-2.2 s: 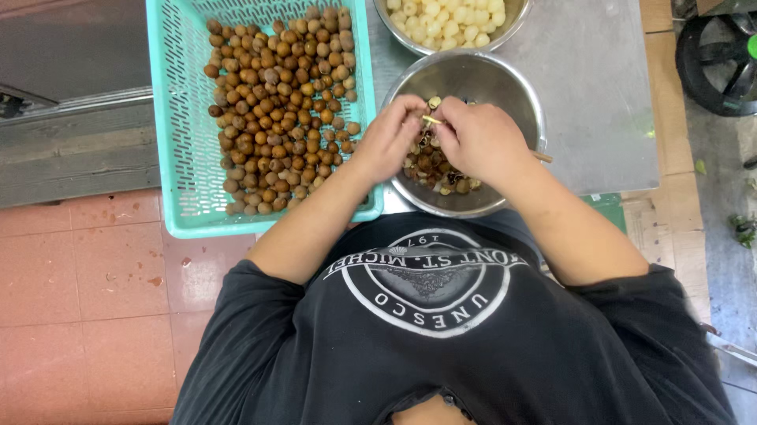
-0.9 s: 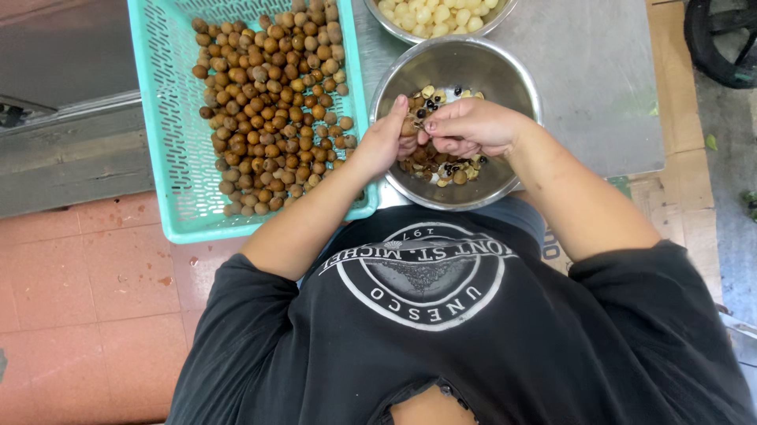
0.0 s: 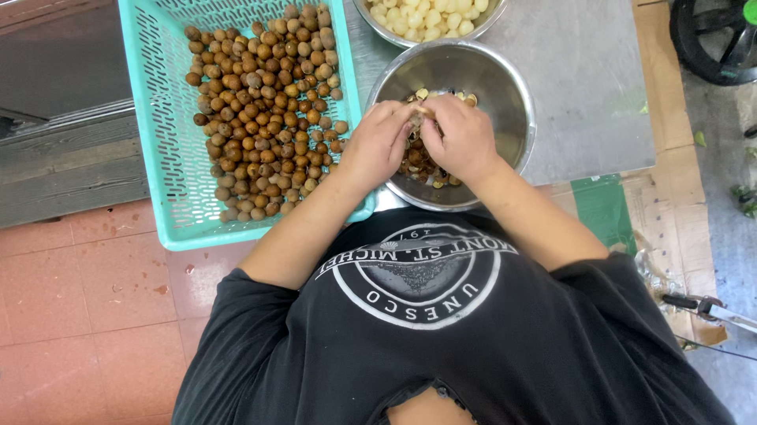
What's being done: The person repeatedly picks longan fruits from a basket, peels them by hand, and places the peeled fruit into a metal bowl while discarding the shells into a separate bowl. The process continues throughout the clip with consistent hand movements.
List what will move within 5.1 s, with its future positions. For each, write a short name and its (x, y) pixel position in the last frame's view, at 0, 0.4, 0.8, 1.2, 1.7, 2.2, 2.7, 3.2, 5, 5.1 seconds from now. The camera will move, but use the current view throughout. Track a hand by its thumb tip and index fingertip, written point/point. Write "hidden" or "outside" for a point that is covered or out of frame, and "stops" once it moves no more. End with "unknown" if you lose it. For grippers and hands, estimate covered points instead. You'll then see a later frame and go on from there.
thin wooden pitting tool: (423, 111) (451, 110) (430, 112) (442, 109) (429, 108) (424, 113) (446, 96) (420, 117) (467, 155) (472, 153)
right hand: (426, 119)/(425, 107) (447, 124)/(450, 116) (426, 123)/(427, 119) (438, 117)/(441, 109) (429, 127)/(425, 94) (407, 126)/(412, 102) (426, 108)/(420, 93) (418, 123)/(410, 107) (445, 127)/(433, 118) (452, 130)/(441, 121)

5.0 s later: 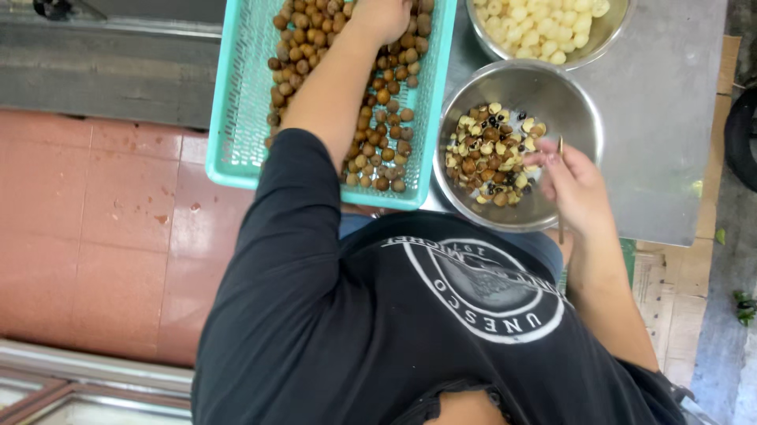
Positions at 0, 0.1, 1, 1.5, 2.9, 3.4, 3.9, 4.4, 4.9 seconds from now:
thin wooden pitting tool: (561, 189) (568, 189) (518, 158) hidden (612, 191) (585, 140) (562, 98) (524, 117) (526, 117)
longan fruit: hidden hidden hidden (486, 85) (505, 112) (505, 123) (504, 138) (506, 95) (506, 106)
right hand: (552, 154)/(540, 141) (558, 160)/(546, 147) (525, 162)/(507, 150) (522, 136)/(521, 99) (529, 132)/(524, 105) (540, 133)/(540, 108) (534, 110)/(534, 105) (528, 131)/(526, 119) (533, 126)/(530, 115)

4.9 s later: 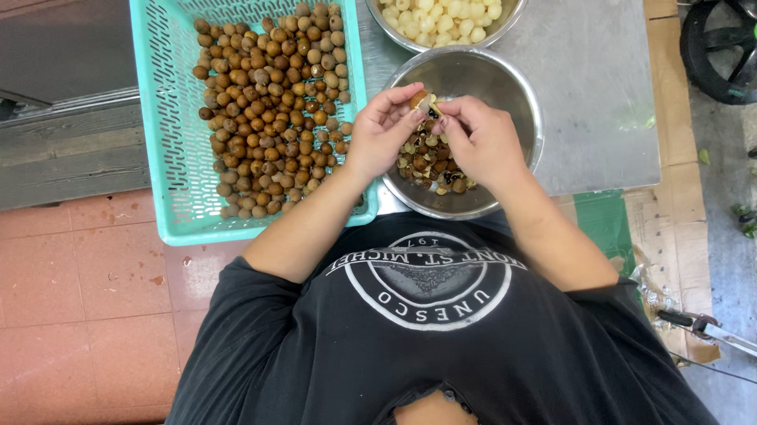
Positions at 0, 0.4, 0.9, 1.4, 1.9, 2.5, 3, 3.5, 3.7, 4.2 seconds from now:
thin wooden pitting tool: (436, 110) (434, 109) (432, 107) (432, 107) (430, 113) (441, 119) (488, 142) (430, 132) (422, 149) (486, 140)
longan fruit: (421, 103) (418, 101) (417, 100) (417, 100) (419, 107) (425, 115) (419, 123) (419, 133) (408, 137) (406, 127)
left hand: (419, 115)/(419, 88) (412, 108)/(416, 86) (411, 102)/(416, 87) (410, 107)/(414, 86) (414, 111)/(420, 98) (415, 112)/(420, 103) (415, 107)/(414, 140) (417, 114)/(411, 149) (412, 100)/(406, 142) (396, 95)/(412, 134)
right hand: (447, 116)/(440, 107) (441, 121)/(439, 112) (442, 121)/(444, 113) (442, 121)/(441, 111) (436, 126)/(438, 117) (445, 124)/(449, 120) (439, 137)/(438, 132) (436, 138)/(431, 148) (440, 143)/(433, 144) (432, 134)/(430, 128)

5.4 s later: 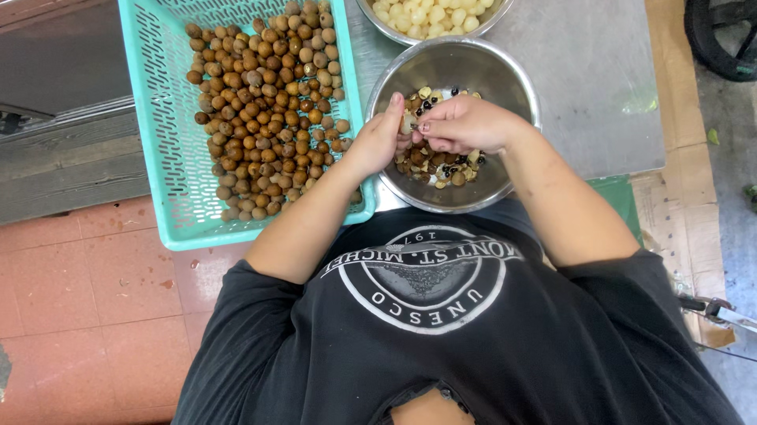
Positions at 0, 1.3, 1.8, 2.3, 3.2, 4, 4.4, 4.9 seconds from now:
thin wooden pitting tool: (418, 128) (439, 84) (446, 75) (530, 133) hidden hidden (416, 113) (549, 143)
longan fruit: (407, 123) (416, 101) (417, 91) (413, 102) (462, 1) hidden hidden hidden
longan fruit: hidden hidden hidden hidden hidden hidden (374, 84) (402, 97)
left hand: (396, 94)/(414, 140) (403, 101)/(413, 86) (408, 105)/(413, 86) (410, 107)/(412, 95) (404, 138)/(425, 113) (307, 61)/(304, 41) (366, 89)/(379, 68) (397, 103)/(412, 87)
right hand: (423, 127)/(419, 143) (431, 92)/(431, 86) (431, 87)/(429, 88) (441, 120)/(415, 88) (468, 29)/outside (477, 122)/(465, 105) (425, 126)/(405, 97) (433, 125)/(405, 89)

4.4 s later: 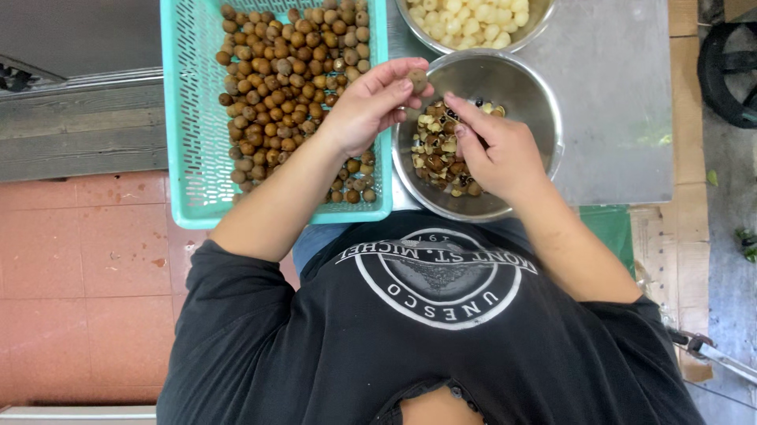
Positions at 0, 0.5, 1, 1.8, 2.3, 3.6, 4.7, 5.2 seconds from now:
thin wooden pitting tool: (455, 117) (587, 165) (530, 171) (469, 122) (467, 126) (469, 131) stops
longan fruit: (416, 81) (445, 99) (452, 103) (454, 113) (455, 120) (457, 128) (450, 127) (458, 125)
left hand: (407, 85)/(423, 66) (437, 103)/(453, 90) (444, 105)/(454, 100) (449, 117)/(461, 99) (454, 123)/(460, 111) (453, 118)/(455, 118) (454, 120)/(454, 125) (458, 132)/(475, 108)
right hand: (462, 131)/(449, 99) (473, 130)/(454, 91) (461, 114)/(456, 93) (478, 137)/(475, 128) (475, 140)/(476, 130) (473, 138)/(479, 134) (489, 139)/(477, 149) (472, 130)/(472, 118)

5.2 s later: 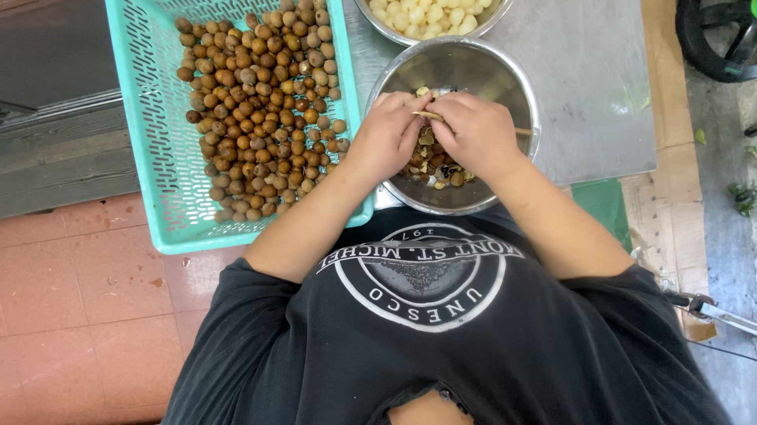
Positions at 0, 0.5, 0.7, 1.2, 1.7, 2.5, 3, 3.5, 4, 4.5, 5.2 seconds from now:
thin wooden pitting tool: (435, 116) (453, 85) (449, 100) (508, 146) (495, 138) hidden hidden hidden hidden hidden (429, 102)
longan fruit: (419, 113) (417, 94) (401, 76) (414, 99) (406, 108) (403, 97) (393, 90) (397, 79) (398, 79) (424, 42) hidden
left hand: (420, 120)/(433, 93) (409, 96)/(420, 78) (398, 86)/(403, 64) (409, 105)/(408, 89) (402, 104)/(408, 96) (395, 90)/(396, 83) (378, 86)/(376, 79) (401, 92)/(398, 64) (380, 92)/(384, 75) (371, 93)/(377, 76) (309, 61)/(307, 50)
right hand: (434, 116)/(431, 104) (444, 99)/(440, 103) (440, 112)/(443, 113) (431, 115)/(410, 83) (431, 122)/(402, 99) (421, 101)/(397, 86) (408, 96)/(393, 75) (410, 89)/(402, 59) (413, 90)/(401, 62) (437, 65)/(431, 34) (432, 111)/(419, 104)

